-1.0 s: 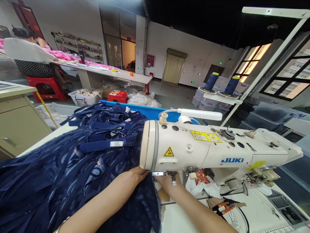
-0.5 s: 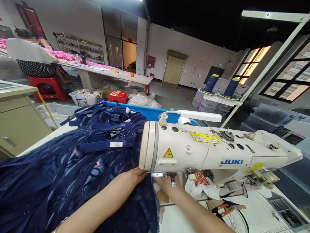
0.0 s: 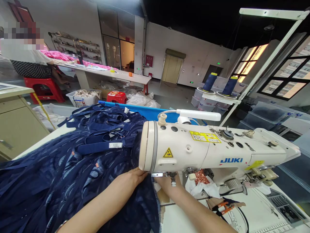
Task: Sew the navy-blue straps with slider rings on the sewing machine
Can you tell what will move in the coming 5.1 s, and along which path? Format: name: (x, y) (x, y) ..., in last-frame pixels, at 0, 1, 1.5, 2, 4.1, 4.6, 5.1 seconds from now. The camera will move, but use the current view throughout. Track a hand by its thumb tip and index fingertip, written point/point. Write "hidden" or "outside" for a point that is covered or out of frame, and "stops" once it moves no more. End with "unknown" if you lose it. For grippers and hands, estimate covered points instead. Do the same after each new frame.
navy-blue lace garment with straps: (143, 197) (144, 196) (144, 195) (144, 195) (135, 194) (130, 197) (140, 199)
left hand: (136, 177)/(151, 174) (136, 178)/(151, 176) (137, 178)/(150, 175) (136, 179)/(150, 176) (138, 177)/(143, 169) (141, 177)/(140, 159) (146, 182)/(149, 185)

